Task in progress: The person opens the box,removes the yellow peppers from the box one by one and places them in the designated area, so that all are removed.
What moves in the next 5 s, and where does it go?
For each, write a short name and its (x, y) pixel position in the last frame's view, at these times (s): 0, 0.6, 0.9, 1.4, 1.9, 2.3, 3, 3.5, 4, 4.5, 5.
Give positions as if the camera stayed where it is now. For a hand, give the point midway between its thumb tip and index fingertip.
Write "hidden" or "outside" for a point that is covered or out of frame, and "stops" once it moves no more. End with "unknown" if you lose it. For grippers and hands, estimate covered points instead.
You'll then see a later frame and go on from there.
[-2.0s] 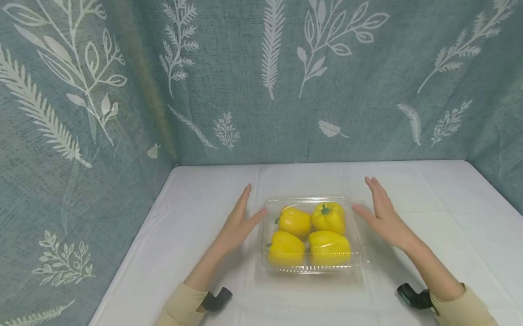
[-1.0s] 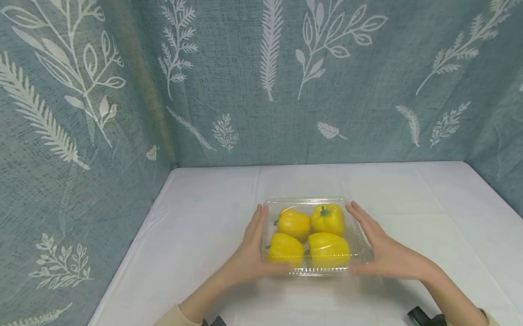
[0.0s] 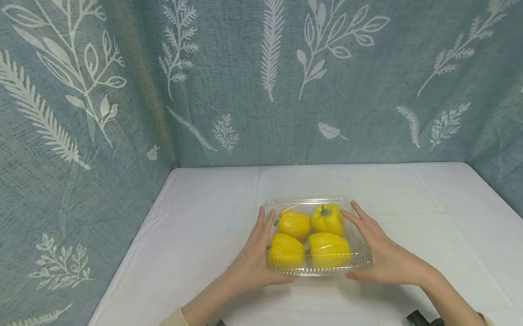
left hand: (274, 239) (271, 234) (266, 230) (263, 227) (260, 228) (256, 229) (256, 229) (256, 228) (255, 228) (253, 226) (252, 221)
right hand: (330, 239) (327, 237) (324, 233) stops

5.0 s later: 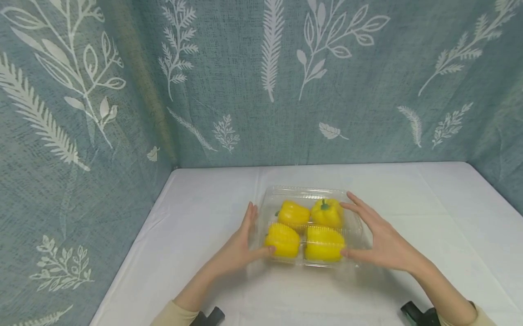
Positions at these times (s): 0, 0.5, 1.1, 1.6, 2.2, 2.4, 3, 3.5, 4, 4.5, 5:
clear plastic clamshell box: (309, 227) (309, 226) (308, 218) (308, 215) (308, 217) stops
left hand: (253, 221) (262, 223) (264, 229) (265, 233) (266, 235) (266, 236) (267, 235) (266, 228) unknown
right hand: (327, 224) (329, 201) (332, 174) (329, 172) (327, 181) (327, 186) (328, 191) (319, 210) (319, 211) (319, 210) (321, 206)

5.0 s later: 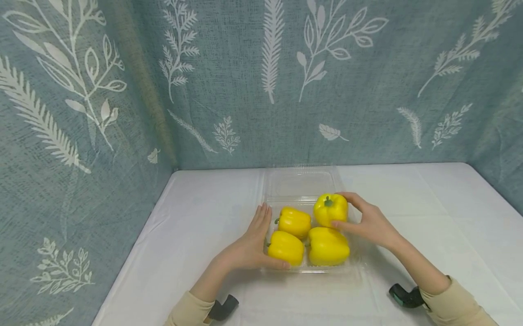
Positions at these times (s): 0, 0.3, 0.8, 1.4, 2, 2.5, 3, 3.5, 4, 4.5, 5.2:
yellow bell pepper: (331, 210) (334, 207) (349, 200) (364, 193) (371, 191) (370, 192) (366, 195) stops
right hand: (322, 207) (325, 203) (340, 194) (356, 186) (362, 182) (358, 183) (354, 185) stops

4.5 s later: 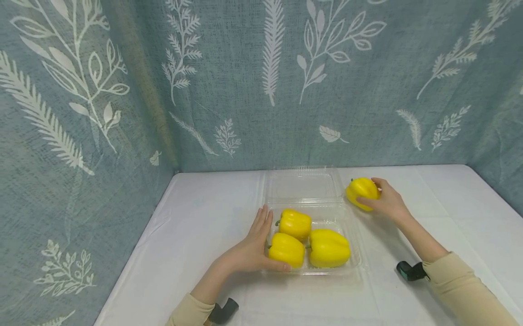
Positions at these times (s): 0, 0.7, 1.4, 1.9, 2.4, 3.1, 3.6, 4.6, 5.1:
large yellow bell pepper: (329, 248) (329, 248) (329, 248) (329, 248) (329, 248) (330, 248) (328, 248) (335, 231) (346, 216)
right hand: (352, 187) (354, 188) (335, 199) (323, 214) (317, 232) (312, 242) (311, 244) (320, 225) (336, 210)

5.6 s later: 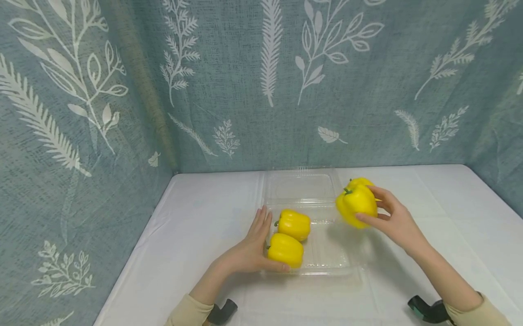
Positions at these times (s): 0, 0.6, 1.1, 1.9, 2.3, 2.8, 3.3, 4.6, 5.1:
large yellow bell pepper: (357, 206) (374, 198) (390, 193) (400, 193) (399, 195) (396, 196) stops
right hand: (349, 198) (368, 190) (383, 185) (395, 185) (392, 187) (388, 187) (384, 186) (383, 186) (386, 182)

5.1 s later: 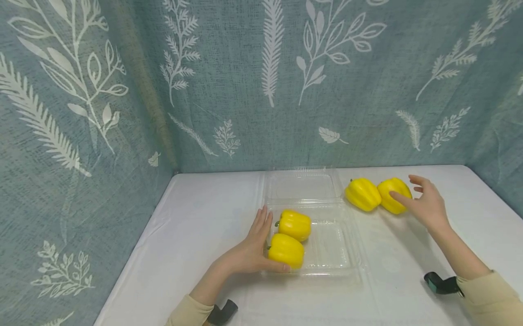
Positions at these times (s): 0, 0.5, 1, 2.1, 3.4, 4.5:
right hand: (386, 183) (369, 183) (339, 194) (295, 219) (281, 224) (285, 225)

